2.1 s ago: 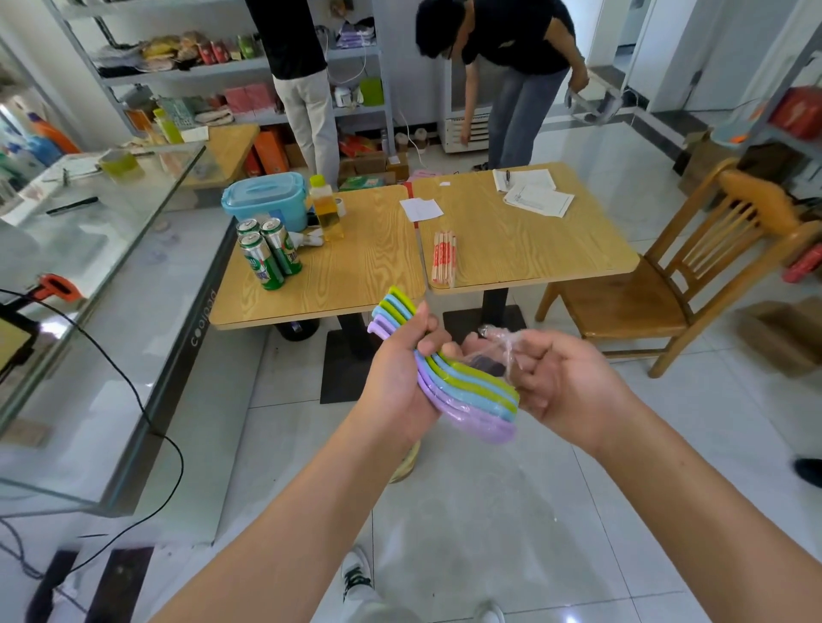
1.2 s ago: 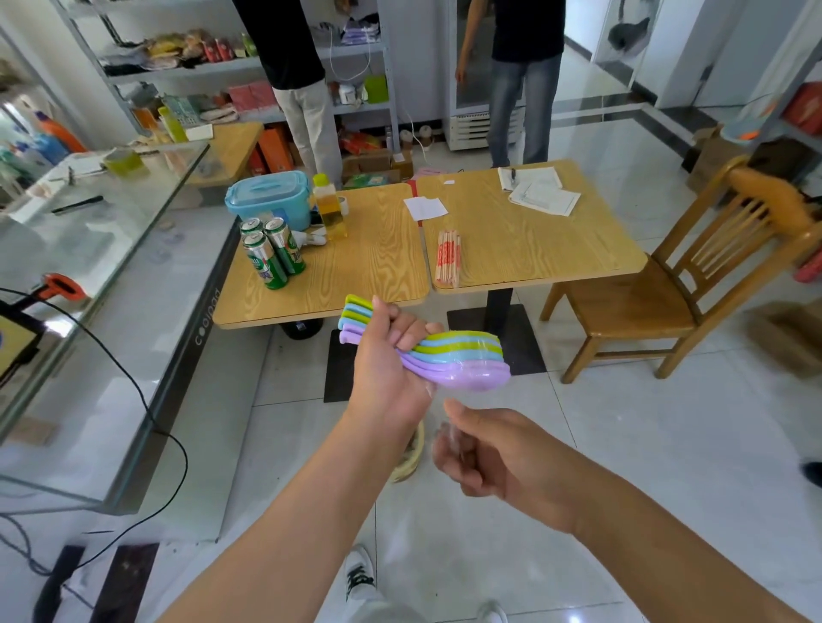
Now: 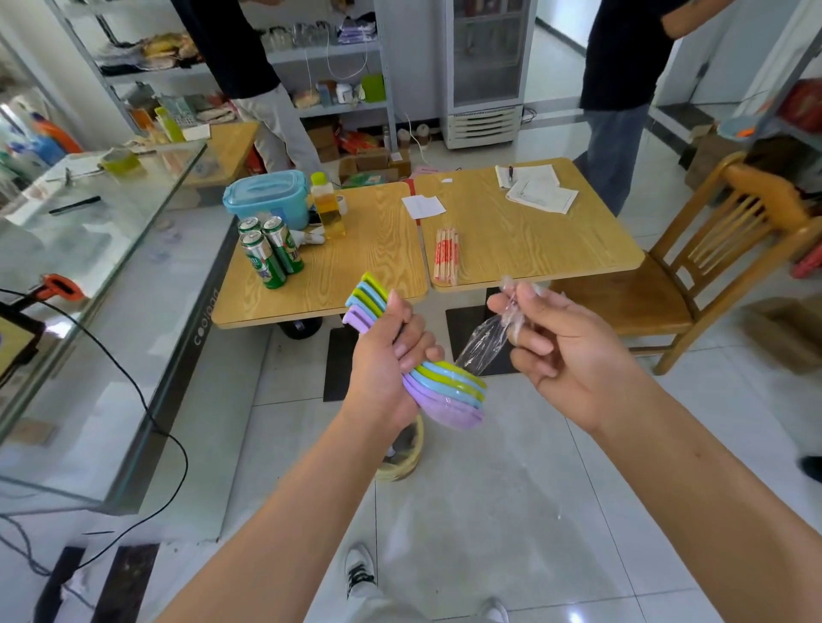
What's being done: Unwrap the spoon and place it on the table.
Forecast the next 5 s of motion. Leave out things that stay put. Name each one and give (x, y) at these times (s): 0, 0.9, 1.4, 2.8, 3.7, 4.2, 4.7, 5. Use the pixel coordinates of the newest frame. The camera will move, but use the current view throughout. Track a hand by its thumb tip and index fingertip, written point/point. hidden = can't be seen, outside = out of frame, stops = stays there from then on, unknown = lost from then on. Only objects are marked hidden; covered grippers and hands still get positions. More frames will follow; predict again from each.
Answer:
stack of colorful plastic spoons: (419, 366) (385, 339) (405, 350) (406, 336) (477, 245) stops
clear plastic wrapper: (491, 337) (440, 436) (478, 401) (495, 355) (496, 236) hidden hidden hidden
left hand: (401, 291)/(407, 324) (339, 278)/(350, 309) (356, 280)/(368, 314) (386, 279)/(390, 302) (483, 216)/(484, 217) (486, 231)/(480, 233) (476, 244)/(475, 247) (469, 248)/(474, 248)
right hand: (516, 291)/(501, 293) (447, 484)/(436, 506) (472, 389)/(447, 394) (451, 375)/(505, 376) (478, 257)/(496, 248) (469, 253)/(481, 250) (471, 261)/(480, 256) (472, 240)/(481, 244)

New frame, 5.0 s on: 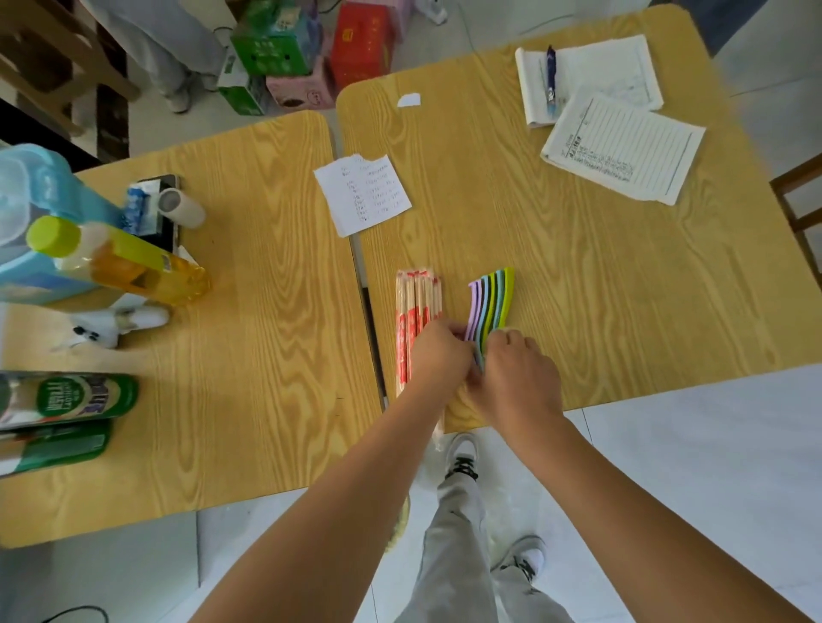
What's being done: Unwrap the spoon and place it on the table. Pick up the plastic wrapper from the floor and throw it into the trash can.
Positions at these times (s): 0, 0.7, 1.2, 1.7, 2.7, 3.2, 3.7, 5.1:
clear plastic wrapper: hidden (548, 415) outside outside outside outside hidden hidden
left hand: (466, 349)/(476, 337) (521, 419)/(529, 415) outside outside outside outside outside outside
right hand: (473, 345)/(494, 342) (556, 409)/(526, 417) outside outside outside outside unknown

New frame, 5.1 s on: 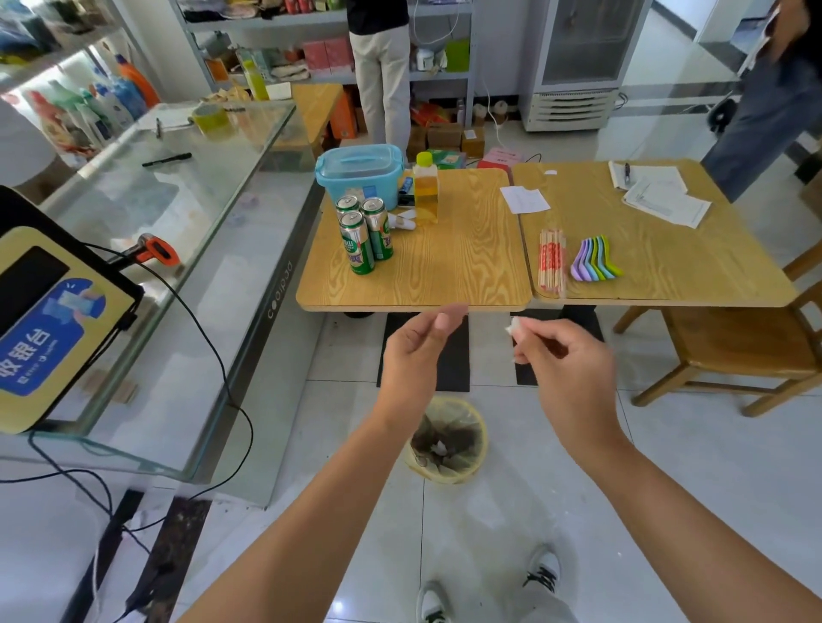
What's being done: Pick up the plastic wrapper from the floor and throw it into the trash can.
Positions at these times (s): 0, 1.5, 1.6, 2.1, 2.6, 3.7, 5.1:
clear plastic wrapper: hidden hidden hidden (638, 537) (638, 537) (638, 537) (587, 540)
left hand: (446, 318)/(462, 309) (706, 601)/(721, 595) outside outside (611, 525)/(618, 511) (573, 539)/(570, 532) (547, 543)/(552, 542)
right hand: (522, 329)/(518, 320) outside outside outside (696, 565)/(693, 556) (586, 530)/(586, 526) (569, 519)/(555, 500)

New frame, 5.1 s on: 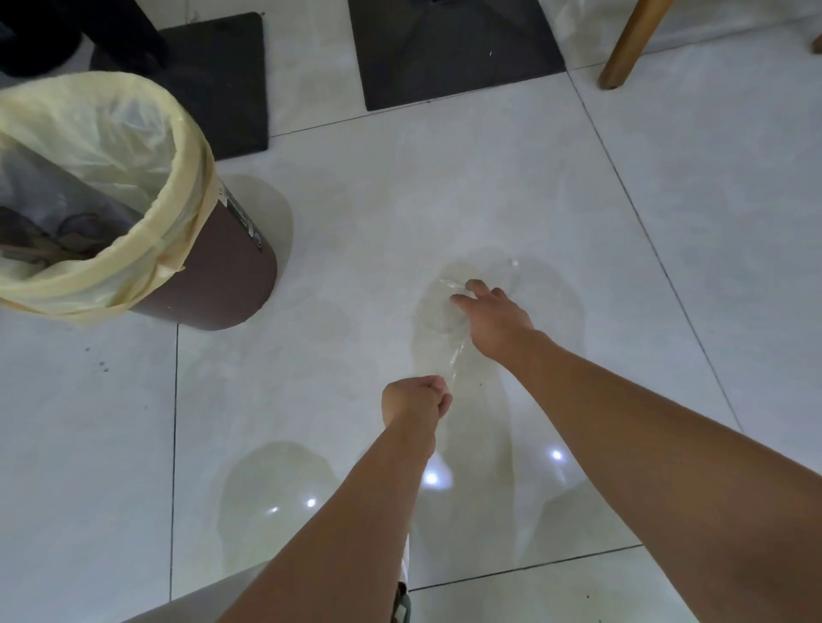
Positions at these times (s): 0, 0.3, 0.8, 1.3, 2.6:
clear plastic wrapper: (460, 315) (459, 334) (543, 377) (630, 409) (765, 330)
left hand: (439, 387)/(444, 382) (447, 384)/(448, 378) (496, 343)/(498, 343) (516, 343)/(515, 330) (561, 278)/(599, 285)
right hand: (488, 326)/(456, 298) (492, 340)/(484, 337) (501, 345)/(482, 346) (543, 326)/(539, 322) (559, 285)/(564, 253)

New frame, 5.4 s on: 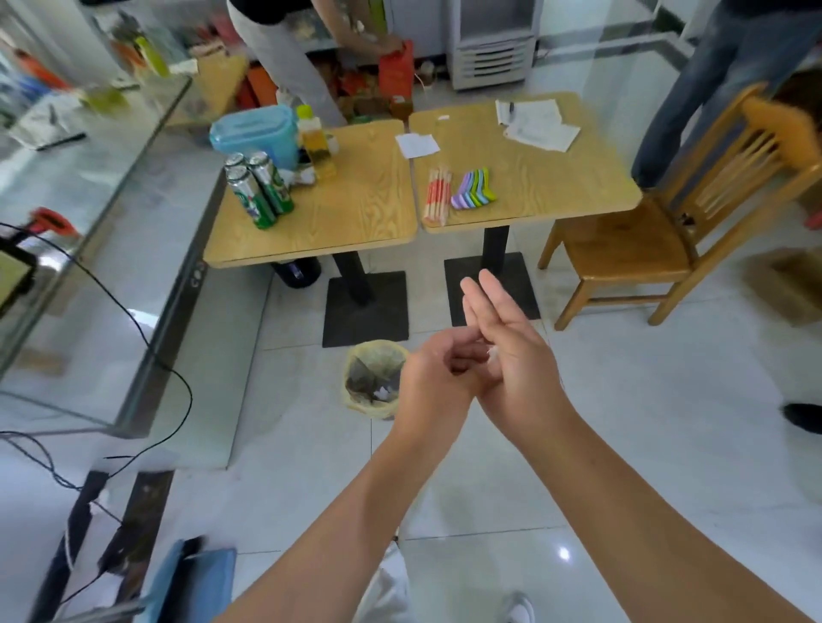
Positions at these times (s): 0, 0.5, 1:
clear plastic wrapper: (492, 353) (343, 265) (319, 259)
right hand: (480, 324)/(475, 280) (325, 267)/(336, 249) (324, 262)/(315, 257)

